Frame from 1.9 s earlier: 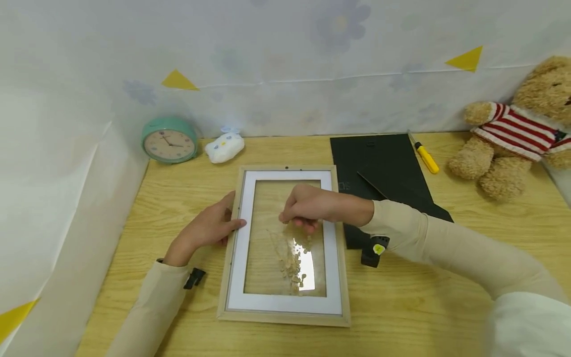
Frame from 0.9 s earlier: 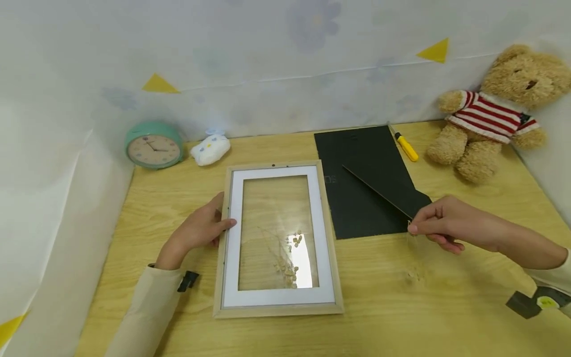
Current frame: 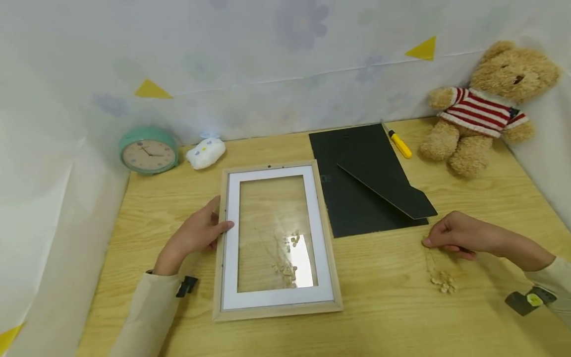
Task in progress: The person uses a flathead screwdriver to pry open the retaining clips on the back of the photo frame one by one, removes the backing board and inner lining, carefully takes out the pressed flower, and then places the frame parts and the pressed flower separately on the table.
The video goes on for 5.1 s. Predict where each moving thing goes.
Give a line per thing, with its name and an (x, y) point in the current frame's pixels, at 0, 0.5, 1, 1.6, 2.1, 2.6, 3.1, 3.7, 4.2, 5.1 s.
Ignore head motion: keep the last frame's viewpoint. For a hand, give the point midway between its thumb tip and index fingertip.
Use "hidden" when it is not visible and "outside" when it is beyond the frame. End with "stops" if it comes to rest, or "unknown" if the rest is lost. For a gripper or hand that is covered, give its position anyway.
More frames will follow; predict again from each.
dried flower sprig: (291, 237) (291, 237) (291, 237) (291, 237) (291, 237) (291, 237) (285, 239) (296, 224) (340, 217) (405, 271)
right hand: (442, 246) (439, 245) (450, 223) (358, 196) (292, 211) (271, 232) (277, 233) (288, 211) (339, 203) (403, 250)

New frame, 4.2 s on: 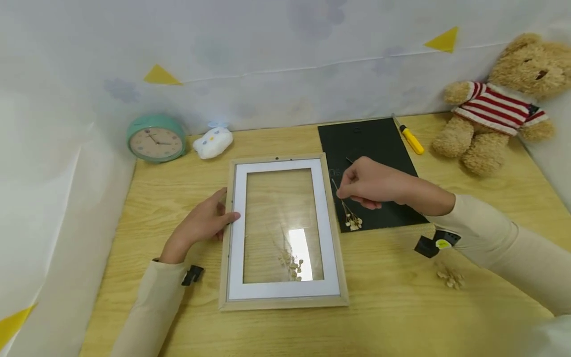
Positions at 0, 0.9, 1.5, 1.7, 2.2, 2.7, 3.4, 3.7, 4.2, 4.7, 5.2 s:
dried flower sprig: (350, 213) (414, 269) (424, 267) stops
dried flower sprig: (291, 261) (291, 261) (291, 261) (291, 261) (291, 261) (291, 261) (291, 261) (291, 261) (293, 261) (296, 253) (322, 235)
right hand: (349, 199) (412, 248) (423, 249) (422, 247) (430, 236) (359, 212) (303, 239) (300, 242) (300, 242) (303, 236) (324, 222)

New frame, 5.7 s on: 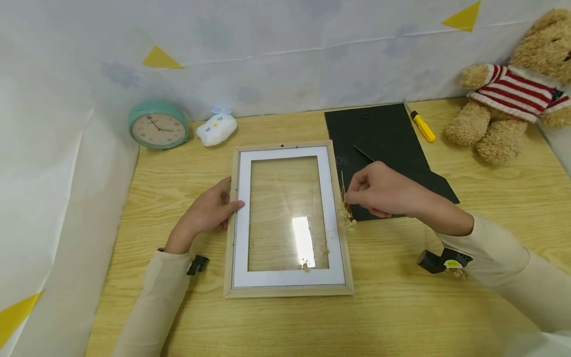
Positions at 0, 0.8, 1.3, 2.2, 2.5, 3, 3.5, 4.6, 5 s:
dried flower sprig: (346, 208) (381, 226) (407, 254) (403, 255) (401, 256) (397, 269) stops
left hand: (241, 188) (241, 188) (240, 188) (240, 188) (240, 189) (240, 189) (241, 189) (242, 190) (242, 203)
right hand: (350, 203) (388, 221) (412, 246) (408, 248) (405, 248) (390, 228) (343, 216) (334, 210) (334, 209)

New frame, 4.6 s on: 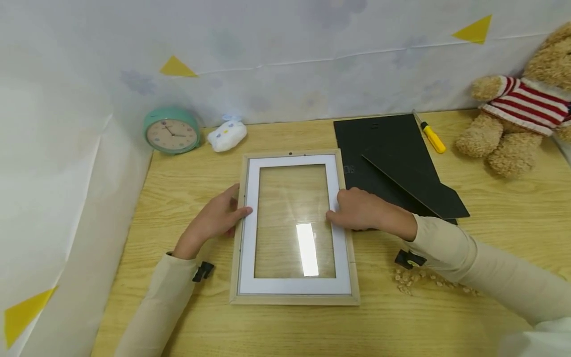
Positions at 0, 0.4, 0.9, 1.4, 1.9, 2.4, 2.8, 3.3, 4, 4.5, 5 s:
white rectangular mat liner: (294, 223) (294, 223) (291, 220) (253, 214) (189, 216) (173, 231) (179, 229) (185, 231) stops
wooden photo frame: (294, 224) (294, 224) (294, 224) (294, 224) (294, 224) (294, 224) (294, 224) (294, 224) (294, 230) (295, 237) (298, 239)
clear frame pane: (294, 221) (294, 221) (294, 221) (294, 221) (294, 221) (294, 221) (294, 221) (294, 221) (293, 230) (294, 237) (298, 239)
left hand: (250, 195) (249, 208) (249, 217) (204, 215) (135, 216) (125, 220) (142, 226) (145, 229) (154, 217) (212, 208) (239, 212)
right hand: (341, 217) (341, 217) (343, 218) (351, 219) (352, 221) (353, 221) (353, 221) (352, 221) (352, 225) (351, 230) (359, 236)

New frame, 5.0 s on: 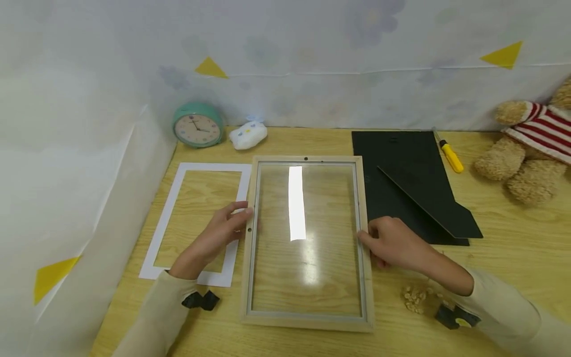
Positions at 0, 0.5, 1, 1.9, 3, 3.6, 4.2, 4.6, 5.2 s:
wooden photo frame: (308, 239) (311, 246) (313, 261) (308, 285) (307, 289) stops
clear frame pane: (308, 238) (311, 245) (313, 260) (308, 283) (307, 287) (308, 281) (272, 242) (275, 195) (286, 175)
left hand: (254, 208) (262, 216) (264, 226) (251, 243) (260, 257) (262, 262) (226, 222) (227, 186) (243, 163)
right hand: (368, 243) (372, 250) (373, 263) (368, 289) (367, 295) (368, 295) (367, 268) (346, 190) (351, 171)

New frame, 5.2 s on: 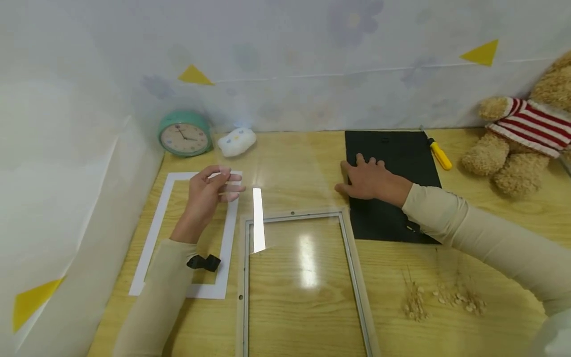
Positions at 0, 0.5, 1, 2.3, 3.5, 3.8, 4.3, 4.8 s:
clear frame pane: (277, 180) (283, 181) (289, 186) (296, 193) (303, 185) (304, 182) (304, 176) (303, 176)
black backing board with stand: (398, 184) (401, 184) (409, 185) (416, 189) stops
yellow-handled screwdriver: (438, 151) (441, 150) (450, 149) (463, 152) stops
left hand: (233, 170) (238, 170) (245, 175) (254, 205) (286, 196) (289, 193) (291, 191) (294, 192)
right hand: (343, 173) (351, 173) (358, 173) (375, 170) (358, 269) (363, 273) (371, 279) (371, 280)

